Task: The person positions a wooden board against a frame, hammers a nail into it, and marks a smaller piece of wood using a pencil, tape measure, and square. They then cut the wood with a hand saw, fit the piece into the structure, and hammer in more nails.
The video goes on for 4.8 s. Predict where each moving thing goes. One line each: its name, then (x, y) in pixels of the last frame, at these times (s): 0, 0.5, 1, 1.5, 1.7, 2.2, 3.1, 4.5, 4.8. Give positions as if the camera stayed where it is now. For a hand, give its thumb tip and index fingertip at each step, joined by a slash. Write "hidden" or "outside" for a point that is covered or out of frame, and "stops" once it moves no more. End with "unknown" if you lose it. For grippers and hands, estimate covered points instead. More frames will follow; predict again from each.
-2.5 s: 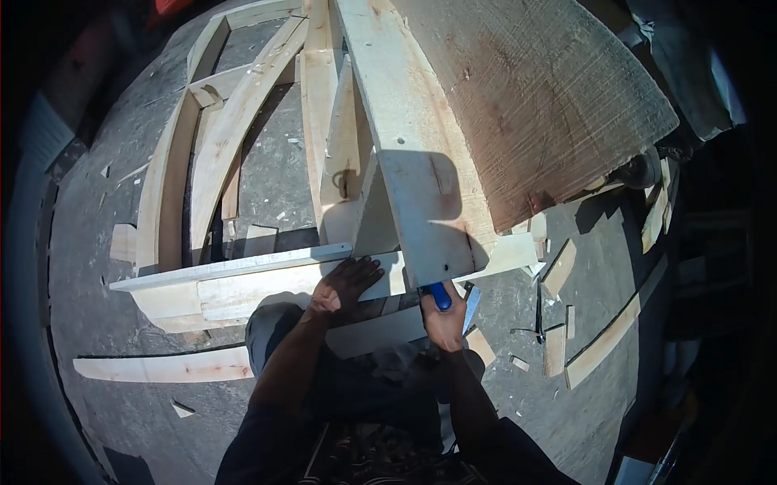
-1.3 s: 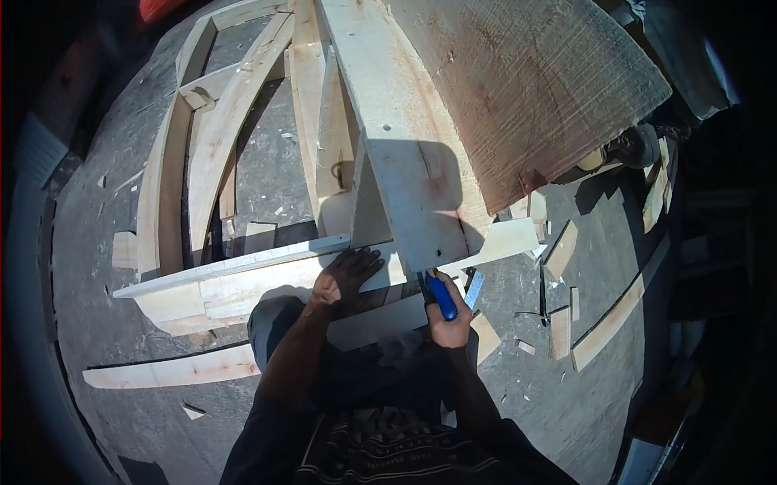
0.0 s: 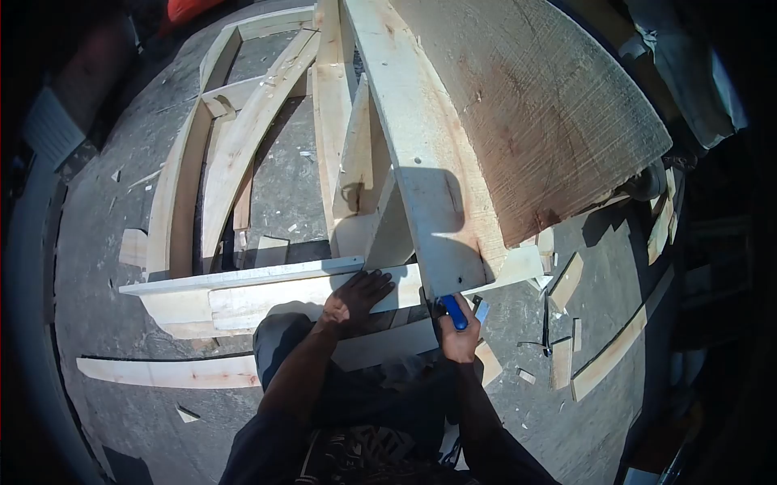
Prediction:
hand saw with blue handle: (442, 306) (463, 385) (437, 302) (462, 388) (440, 309) (451, 338) (431, 301) (422, 277) (445, 364)
right hand: (445, 321)/(451, 293) (477, 445)/(489, 419) (440, 321)/(450, 294) (473, 443)/(487, 426) (444, 333)/(450, 308) (458, 391)/(467, 363) (432, 313)/(442, 284) (443, 324)/(451, 298) (466, 422)/(477, 394)

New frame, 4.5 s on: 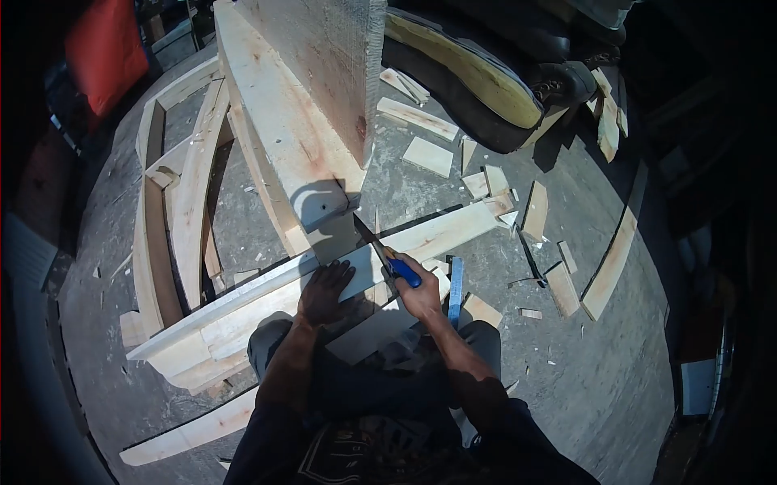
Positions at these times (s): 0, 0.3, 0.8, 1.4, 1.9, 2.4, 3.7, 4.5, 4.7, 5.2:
hand saw with blue handle: (384, 255) (435, 324) (427, 323) (511, 246) (503, 304) (508, 299) stops
long pale wooden plank: (291, 306) (293, 302) (293, 304) (293, 304) (260, 396) (244, 398) (255, 391) stops
short tapered wooden board: (439, 233) (439, 233) (439, 233) (439, 233) (439, 233) (439, 233) (415, 241) (452, 291) (365, 345) (282, 284)
left hand: (350, 296)/(354, 264) (350, 298)/(352, 267) (351, 296)/(351, 265) (351, 299)/(352, 267) (317, 396)/(319, 378) (271, 394)/(264, 376) (286, 335)/(283, 315) (297, 314)/(301, 291) (303, 309)/(310, 285) (300, 304)/(294, 259)
right hand: (404, 284)/(403, 258) (463, 369)/(461, 337) (449, 355)/(448, 324) (498, 297)/(502, 271) (453, 332)/(455, 312) (414, 272)/(410, 249) (411, 252)/(411, 211) (428, 295)/(425, 264) (375, 330)/(368, 290) (314, 293)/(303, 251)

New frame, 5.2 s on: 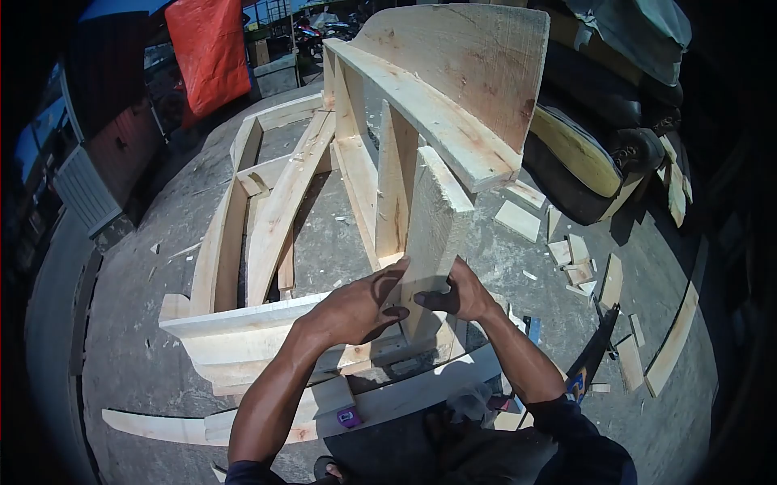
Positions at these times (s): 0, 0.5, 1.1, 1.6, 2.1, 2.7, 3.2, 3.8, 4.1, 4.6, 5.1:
short tapered wooden board: (435, 236) (441, 232) (446, 225) (465, 218) (456, 217) (464, 204) (451, 219) (446, 252) stops
left hand: (401, 311)/(404, 264) (419, 300)/(407, 230) (439, 257)/(415, 194) (495, 229)/(429, 150) (469, 221)/(421, 149) (486, 220)/(412, 160) (485, 261)/(406, 163) (478, 323)/(465, 268) (477, 316)/(483, 288) (456, 339)/(475, 328) (505, 377)/(515, 367)
right hand: (418, 305)/(412, 261) (421, 294)/(424, 254) (437, 275)/(444, 248) (437, 287)/(447, 267) (432, 288)/(437, 280) (444, 337)/(460, 303) (467, 391)/(467, 374) (481, 415)/(483, 410) (463, 404)/(472, 392) (480, 394)/(485, 388) (520, 377)/(511, 364)

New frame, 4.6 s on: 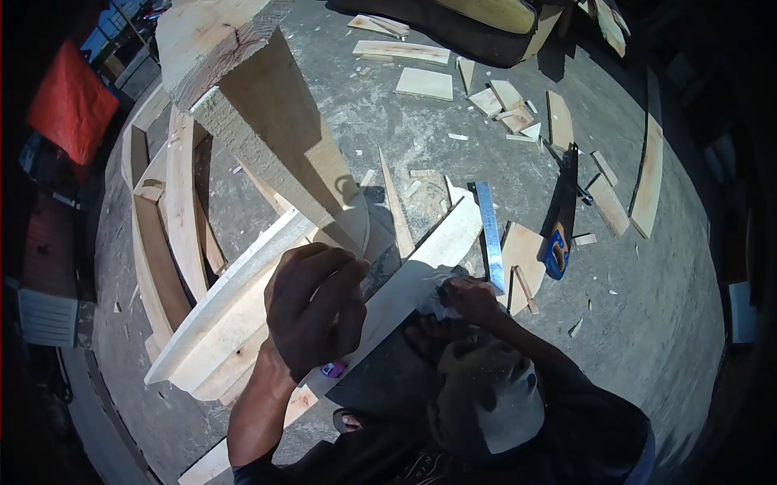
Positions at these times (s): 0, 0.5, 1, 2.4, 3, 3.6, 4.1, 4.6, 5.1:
short tapered wooden board: (270, 167) (270, 167) (270, 167) (270, 167) (270, 167) (272, 140) (270, 137) (273, 142) (276, 144)
claw hammer with orange and black handle: (571, 177) (571, 177) (571, 177) (495, 50) outside outside outside hidden outside
left hand: (346, 282)/(359, 263) (447, 293)/(456, 277) (339, 296)/(344, 266) (168, 34)/(185, 42) (171, 26)/(187, 31) (332, 118)/(174, 114) (304, 136)/(197, 112) (298, 133)/(197, 112) (300, 131)/(197, 110)
right hand: (448, 291)/(452, 282) (469, 285)/(453, 269) (507, 394)/(520, 382) (625, 54)/outside unknown

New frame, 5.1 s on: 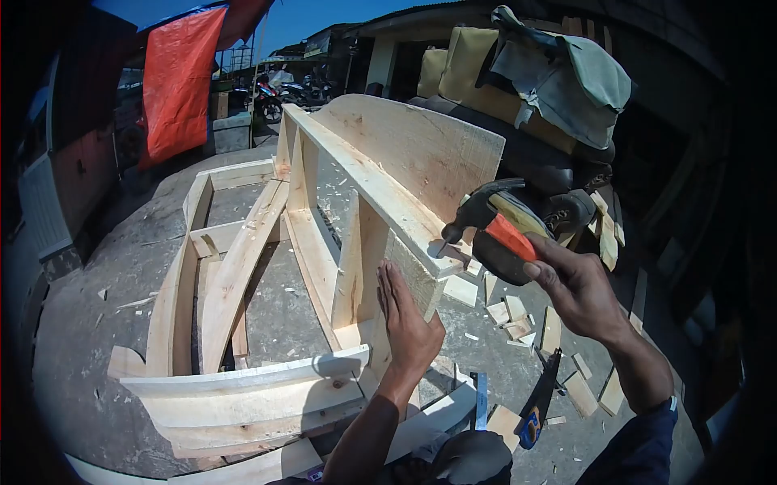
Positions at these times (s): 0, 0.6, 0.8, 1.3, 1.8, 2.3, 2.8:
claw hammer with orange and black handle: (510, 238) (499, 238) (627, 141) (531, 180) (489, 238) (489, 251) (507, 430)
right hand: (544, 247)/(538, 206) (547, 226)/(541, 193) (571, 208)/(559, 177) (552, 219)/(542, 194) (535, 230)/(522, 201) (518, 276)/(514, 247) (508, 434)/(506, 437)

